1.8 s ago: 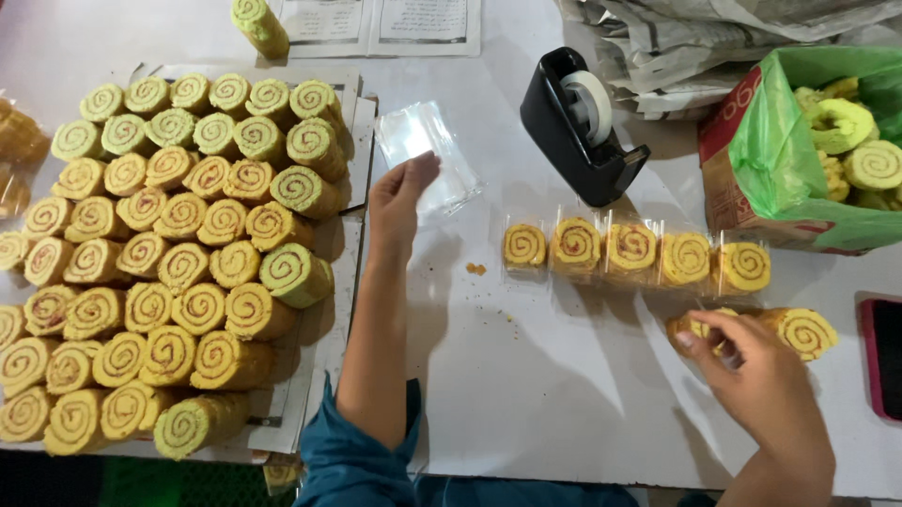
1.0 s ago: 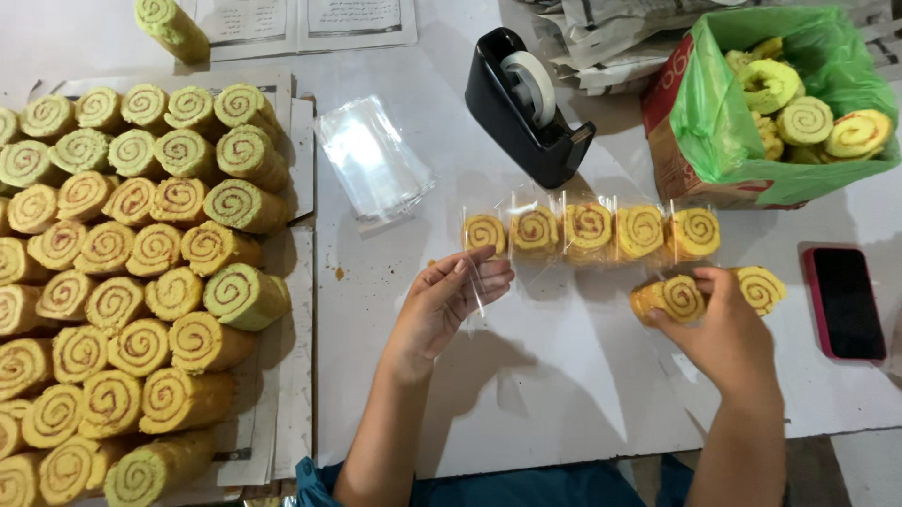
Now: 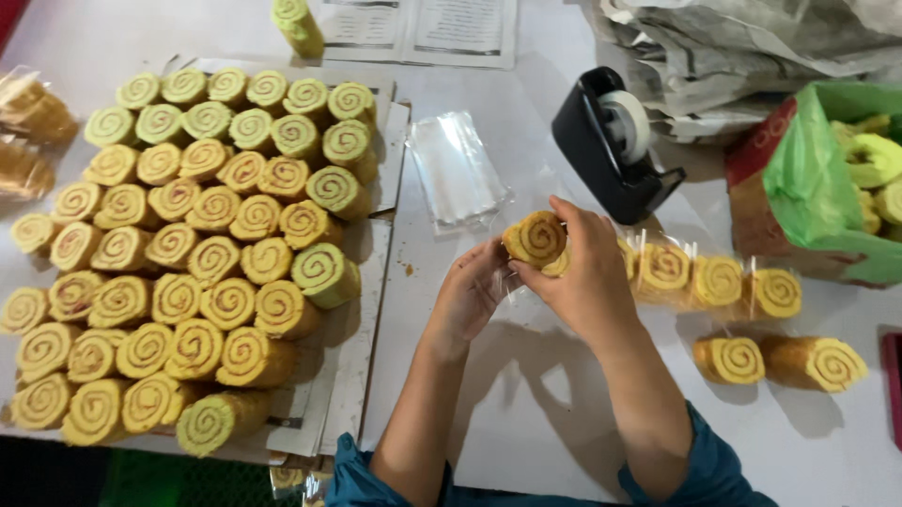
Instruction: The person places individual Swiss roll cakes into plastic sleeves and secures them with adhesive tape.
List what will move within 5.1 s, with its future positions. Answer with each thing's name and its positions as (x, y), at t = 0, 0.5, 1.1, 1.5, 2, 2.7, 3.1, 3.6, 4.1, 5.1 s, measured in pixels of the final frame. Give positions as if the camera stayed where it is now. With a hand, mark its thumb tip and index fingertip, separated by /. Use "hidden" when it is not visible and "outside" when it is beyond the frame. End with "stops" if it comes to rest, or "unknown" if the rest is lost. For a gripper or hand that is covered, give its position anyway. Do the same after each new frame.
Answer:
yellow Swiss roll slice: (537, 238) (504, 234) (485, 240) (481, 244) (476, 254) (484, 254) (488, 253) (500, 294) (506, 230) (500, 253)
clear plastic sleeve: (499, 275) (495, 244) (483, 242) (483, 246) (480, 256) (488, 259) (491, 260) (503, 295) (509, 234) (504, 257)
left hand: (492, 245)/(517, 235) (485, 243)/(494, 225) (472, 231)/(476, 225) (484, 242)/(478, 235) (481, 247)/(472, 242) (504, 258)/(488, 245) (500, 259)/(491, 247) (507, 298)/(497, 243) (505, 259)/(493, 236) (494, 250)/(493, 246)
right hand: (516, 268)/(554, 200) (486, 257)/(517, 208) (490, 250)/(503, 217) (486, 244)/(498, 223) (523, 223)/(529, 241) (491, 256)/(508, 279) (486, 271)/(508, 279) (525, 306)/(525, 238) (518, 238)/(537, 219) (507, 275)/(518, 251)

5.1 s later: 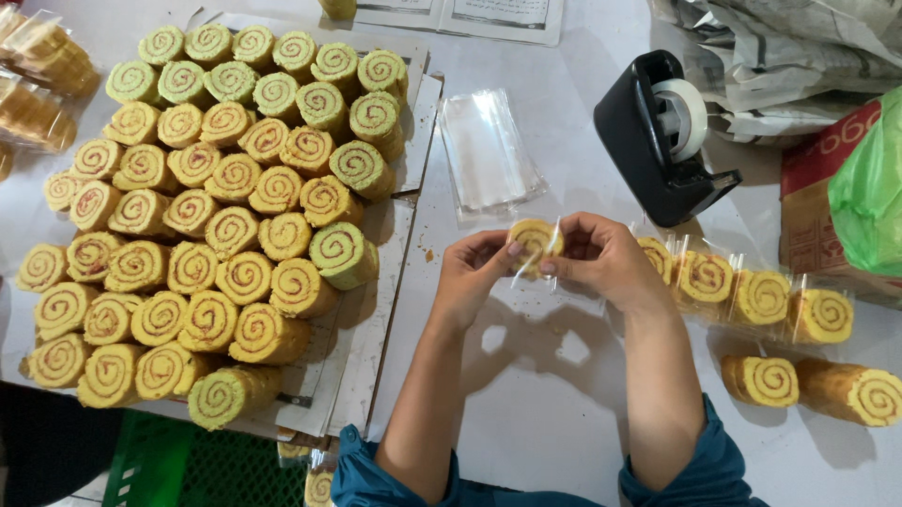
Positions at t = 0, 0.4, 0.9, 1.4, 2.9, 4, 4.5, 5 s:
yellow Swiss roll slice: (534, 246) (532, 247) (532, 246) (530, 243) (523, 243) (564, 261) (561, 260) (551, 260)
clear plastic sleeve: (534, 249) (532, 247) (532, 246) (530, 242) (523, 243) (566, 261) (564, 260) (552, 260)
piece of clear adhesive tape: hidden hidden hidden hidden hidden (711, 169) (726, 190) (699, 196)
left hand: (525, 241)/(523, 237) (531, 239)/(526, 236) (533, 245)/(527, 238) (534, 242)/(526, 236) (523, 243)/(514, 239) (553, 260)/(543, 251) (544, 260)/(539, 255) (548, 262)/(536, 251)
right hand: (536, 268)/(549, 244) (552, 243)/(545, 236) (552, 244)/(547, 235) (549, 234)/(542, 228) (566, 228)/(567, 213) (716, 178)/(722, 173) (725, 201)/(736, 201) (712, 214)/(704, 197)

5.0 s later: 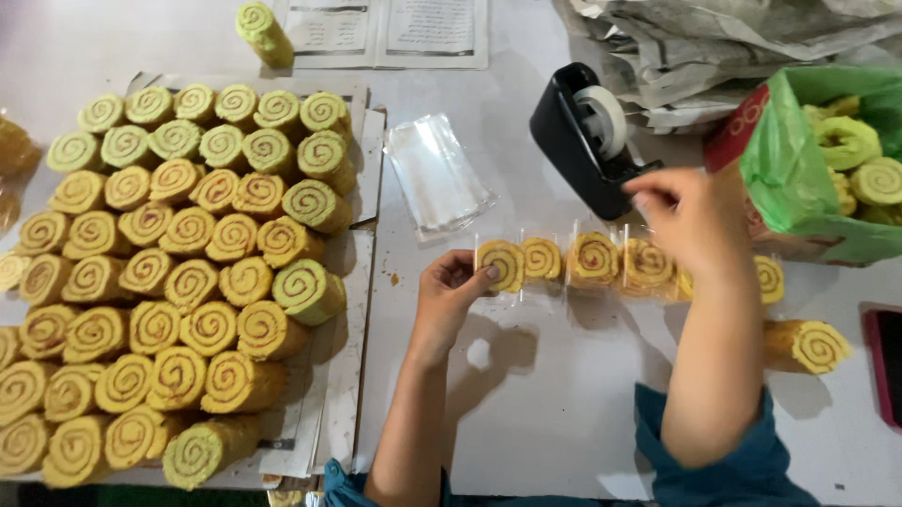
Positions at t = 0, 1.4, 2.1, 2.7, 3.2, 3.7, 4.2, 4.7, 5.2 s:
yellow Swiss roll slice: (498, 266) (502, 261) (540, 249) stops
clear plastic sleeve: (498, 266) (502, 261) (540, 247) stops
clear plastic sleeve: hidden hidden (428, 168) (428, 168) (428, 167) (574, 257) (533, 290) (542, 321) (543, 320)
left hand: (500, 269)/(489, 260) (500, 262)/(497, 260) (451, 216)/(465, 194) (425, 184)/(425, 165) (420, 187)/(422, 162) (502, 269)/(555, 261) (449, 260)/(530, 233) (498, 272)/(565, 251) (499, 273)/(567, 252)
right hand: (641, 204)/(631, 189) (656, 258)/(670, 213) (672, 250)/(682, 213) (670, 242)/(652, 215) (681, 241)/(645, 220) (587, 250)/(583, 257) (562, 268)/(569, 256) (715, 338)/(741, 329) (690, 362)/(749, 354)

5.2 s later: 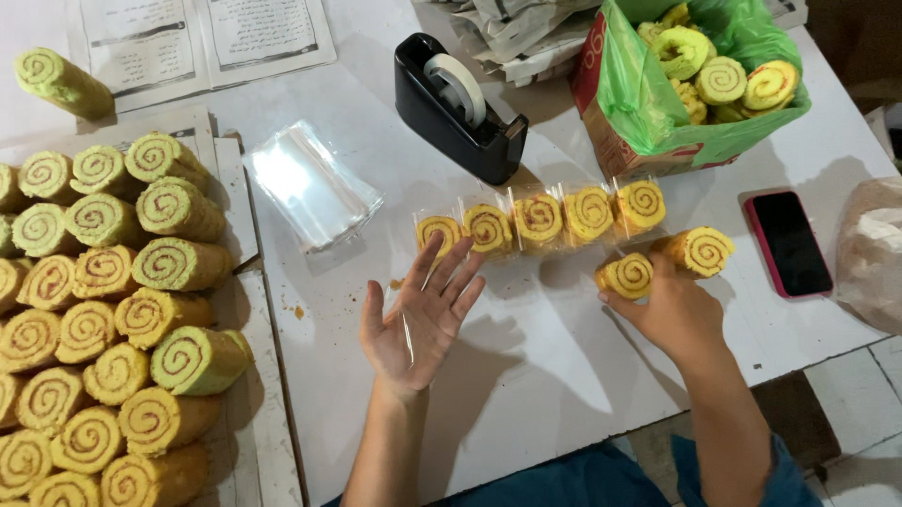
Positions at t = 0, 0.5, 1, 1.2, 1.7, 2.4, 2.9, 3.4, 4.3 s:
yellow Swiss roll slice: (629, 276) (629, 279) (492, 285) (426, 270) (405, 280) (381, 279) (390, 274) (390, 267) (373, 268)
clear plastic sleeve: (420, 321) (416, 313) (400, 325) (391, 320) (384, 311) (378, 300) (377, 285) (381, 272) (362, 275)
left hand: (372, 282)/(442, 237) (374, 280)/(446, 238) (369, 278)/(433, 238) (357, 282)/(421, 236) (349, 282)/(402, 234) (341, 272)/(371, 233) (387, 293)/(392, 238) (391, 269)/(389, 241) (384, 271)/(381, 247)
right hand: (603, 298)/(652, 272) (616, 292)/(647, 278) (482, 320)/(517, 265) (407, 308)/(452, 245) (392, 312)/(430, 253) (386, 306)/(421, 276) (402, 265)/(409, 261) (408, 255)/(411, 241) (398, 272)/(387, 231)

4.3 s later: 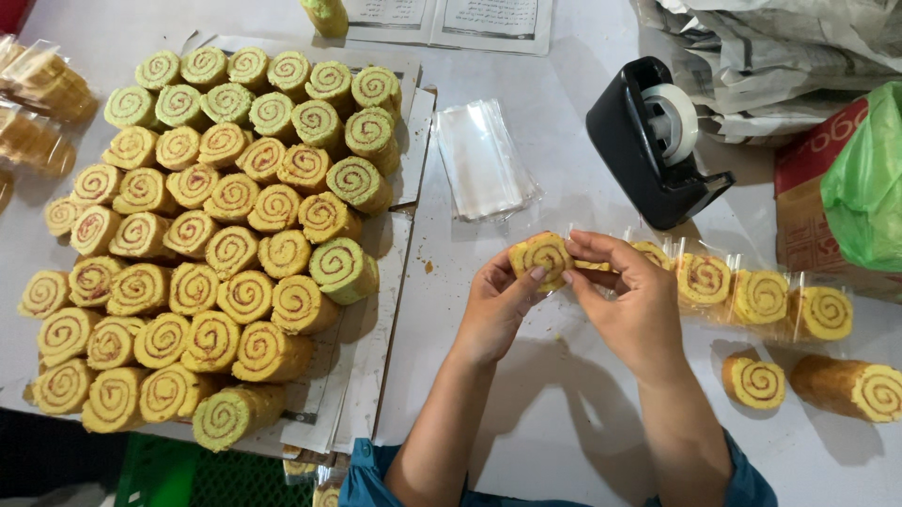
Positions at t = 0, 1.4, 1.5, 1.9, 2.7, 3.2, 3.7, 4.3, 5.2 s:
yellow Swiss roll slice: (540, 261) (543, 264) (542, 264) (546, 285) (561, 276) (574, 262) (573, 279) (539, 262) (545, 262)
clear plastic sleeve: (540, 263) (543, 268) (542, 268) (551, 285) (561, 279) (574, 262) (569, 281) (542, 262) (545, 262)
left hand: (545, 267)/(546, 244) (556, 270)/(552, 242) (560, 268)/(556, 241) (544, 287)/(562, 257) (567, 296)/(545, 232) (545, 269)/(540, 255) (533, 263)/(547, 241) (542, 262)/(532, 253) (551, 261)/(539, 252)
right hand: (563, 274)/(574, 234) (556, 280)/(563, 276) (553, 286)/(557, 276) (616, 300)/(603, 291) (570, 296)/(581, 262) (570, 286)/(582, 229) (569, 299)/(573, 256) (548, 278)/(560, 249) (561, 259)/(566, 248)

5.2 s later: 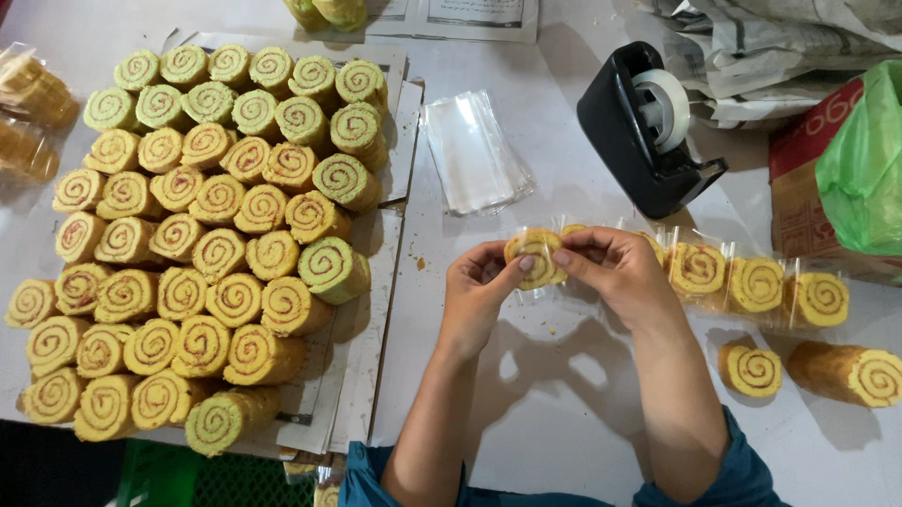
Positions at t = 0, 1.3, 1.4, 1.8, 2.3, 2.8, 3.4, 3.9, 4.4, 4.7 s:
yellow Swiss roll slice: (536, 258) (546, 268) (546, 269) (553, 271) (546, 270) (546, 276) (541, 275) (540, 273) (522, 260) (547, 263)
clear plastic sleeve: (536, 258) (546, 268) (546, 269) (553, 271) (546, 270) (546, 276) (541, 275) (540, 273) (522, 260) (547, 263)
piece of clear adhesive tape: hidden (690, 160) (689, 157) (696, 165) (698, 180) (699, 177) (618, 260) (555, 270) hidden hidden
left hand: (541, 257)/(528, 248) (542, 261)/(534, 257) (539, 261)/(532, 258) (549, 265)/(541, 260) (540, 265)/(535, 260) (544, 267)/(539, 264) (543, 272)/(533, 261) (550, 274)/(538, 261) (517, 258)/(514, 244) (539, 255)/(530, 240)
right hand: (552, 254)/(557, 242) (698, 165)/(695, 162) (701, 164)/(698, 166) (703, 174)/(705, 186) (705, 192)/(707, 188) (703, 187)/(705, 187) (626, 256)/(637, 177) (562, 281)/(570, 192) (661, 266)/(687, 210) (666, 273)/(689, 212)

